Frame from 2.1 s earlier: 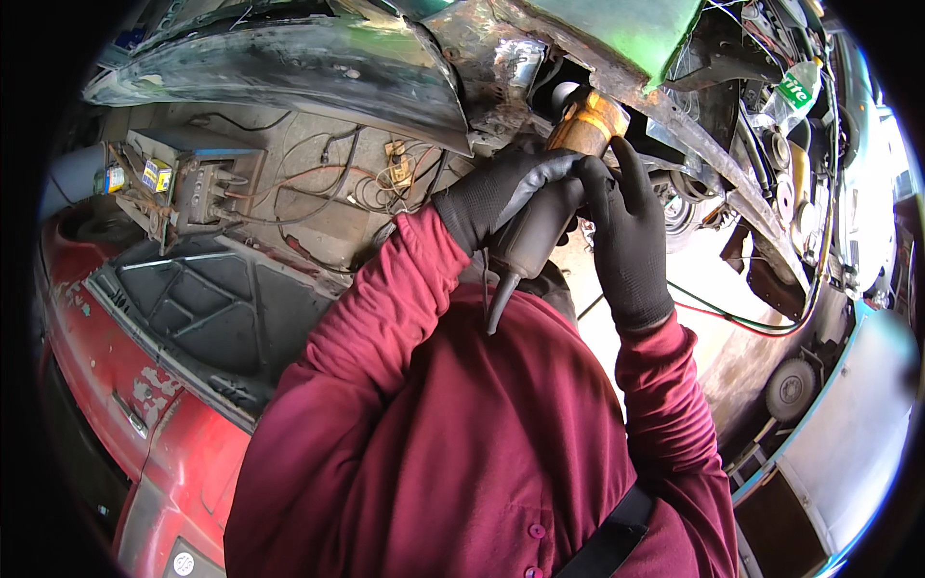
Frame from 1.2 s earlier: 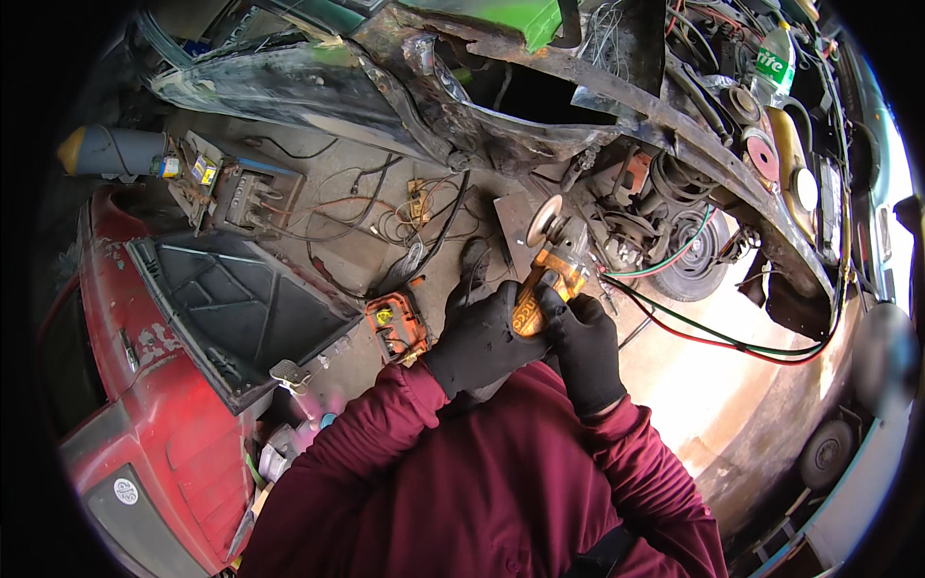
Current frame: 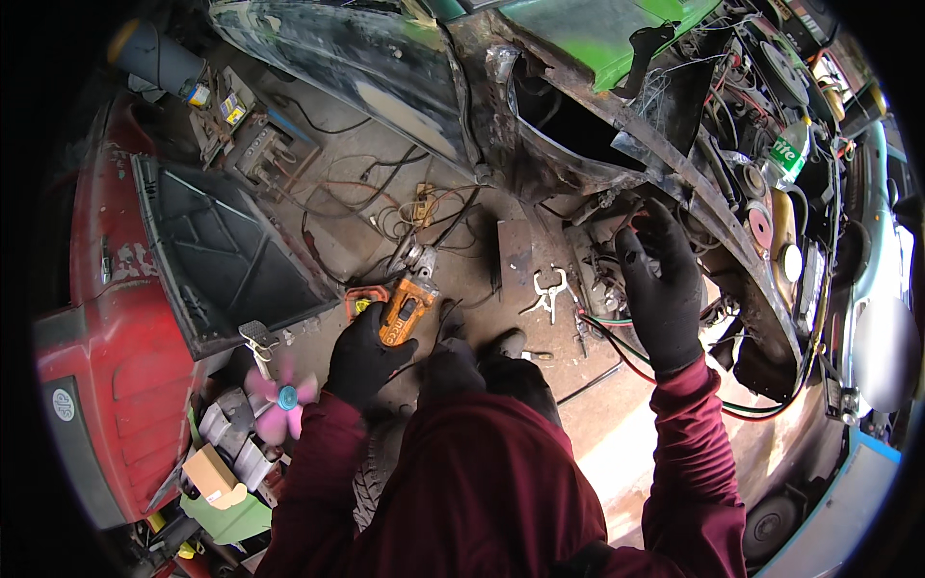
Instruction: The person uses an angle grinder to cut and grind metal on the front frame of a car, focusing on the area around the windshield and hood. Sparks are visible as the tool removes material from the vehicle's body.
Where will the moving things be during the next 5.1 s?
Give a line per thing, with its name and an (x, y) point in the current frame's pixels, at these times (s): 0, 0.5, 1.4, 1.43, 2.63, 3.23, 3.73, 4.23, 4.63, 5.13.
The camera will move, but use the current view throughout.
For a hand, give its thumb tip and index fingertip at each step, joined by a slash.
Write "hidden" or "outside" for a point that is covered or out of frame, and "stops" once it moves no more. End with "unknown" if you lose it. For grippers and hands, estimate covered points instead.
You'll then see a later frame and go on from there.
orange angle grinder: (406, 308) (288, 216) (371, 292) (372, 292) (384, 271) (400, 271) (407, 282) (453, 236) (454, 213) (451, 200)
left hand: (415, 345)/(392, 312) (300, 238)/(271, 209) (374, 321)/(353, 304) (375, 320)/(354, 304) (378, 296)/(369, 271) (388, 295)/(383, 272) (401, 310)/(395, 281) (441, 264)/(444, 240) (432, 243)/(438, 217) (424, 232)/(433, 206)
right hand: (620, 242)/(639, 207) (645, 156)/(670, 116) (627, 156)/(647, 117) (625, 155)/(646, 118) (624, 173)/(651, 130) (626, 165)/(653, 123) (627, 148)/(650, 111) (478, 251)/(497, 255) (450, 207)/(471, 206) (462, 187)/(468, 201)

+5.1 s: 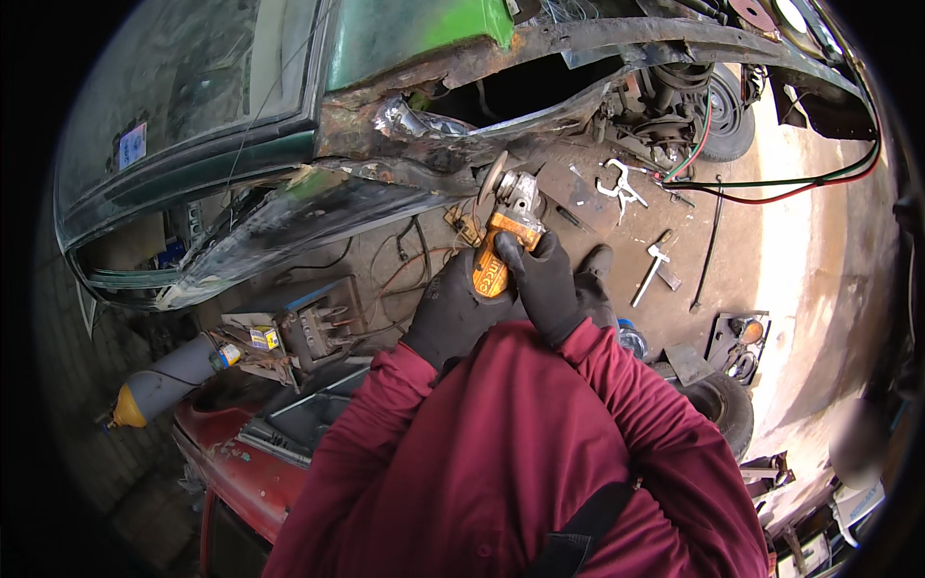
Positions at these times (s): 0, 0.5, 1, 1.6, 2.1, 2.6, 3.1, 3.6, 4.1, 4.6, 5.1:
orange angle grinder: (499, 249) (459, 226) (439, 204) (430, 197) (422, 191) (415, 194) (417, 194) (412, 195) (402, 209) (406, 204) (409, 200)
left hand: (510, 295)/(491, 266) (458, 271)/(447, 211) (386, 258)/(392, 181) (367, 234)/(384, 170) (363, 225)/(381, 155) (355, 227)/(372, 163) (378, 237)/(371, 165) (346, 237)/(364, 168) (329, 268)/(349, 185) (337, 268)/(354, 182) (340, 261)/(362, 175)
right hand: (497, 234)/(509, 229) (487, 211)/(476, 209) (481, 178)/(445, 204) (486, 170)/(441, 198) (474, 168)/(427, 199) (464, 175)/(423, 209) (466, 173)/(425, 201) (459, 174)/(420, 207) (449, 188)/(406, 226) (452, 180)/(410, 220) (456, 179)/(413, 214)

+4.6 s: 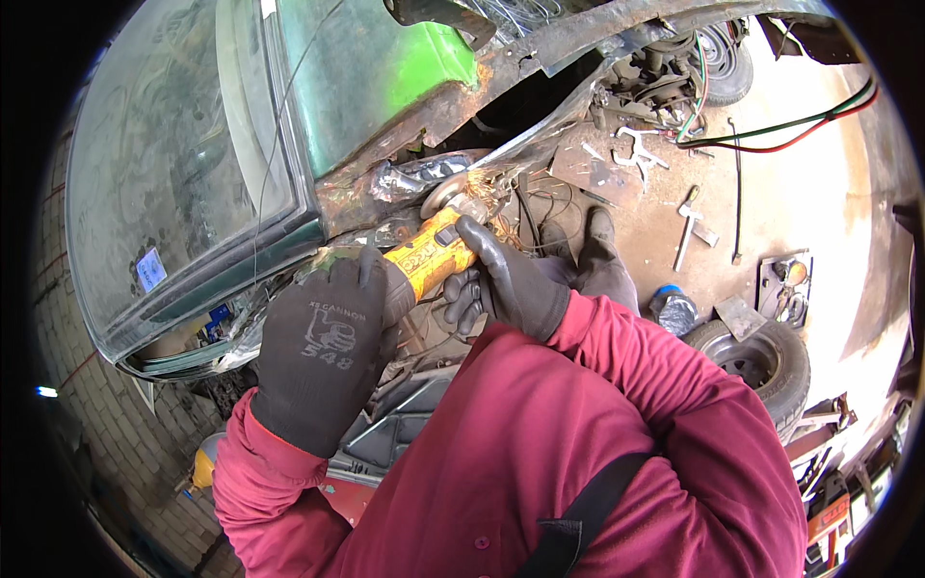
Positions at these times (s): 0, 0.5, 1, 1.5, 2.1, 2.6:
orange angle grinder: (426, 257) (427, 254) (444, 243) (468, 236) (523, 274) (554, 221)
left hand: (378, 336)/(370, 258) (379, 330)/(375, 251) (404, 311)/(384, 242) (429, 300)/(415, 233) (517, 352)/(470, 299) (275, 305)/(229, 276)
right hand: (464, 219)/(436, 263) (468, 217)/(437, 256) (481, 208)/(448, 237) (513, 197)/(477, 234) (502, 314)/(507, 281) (522, 248)/(542, 210)

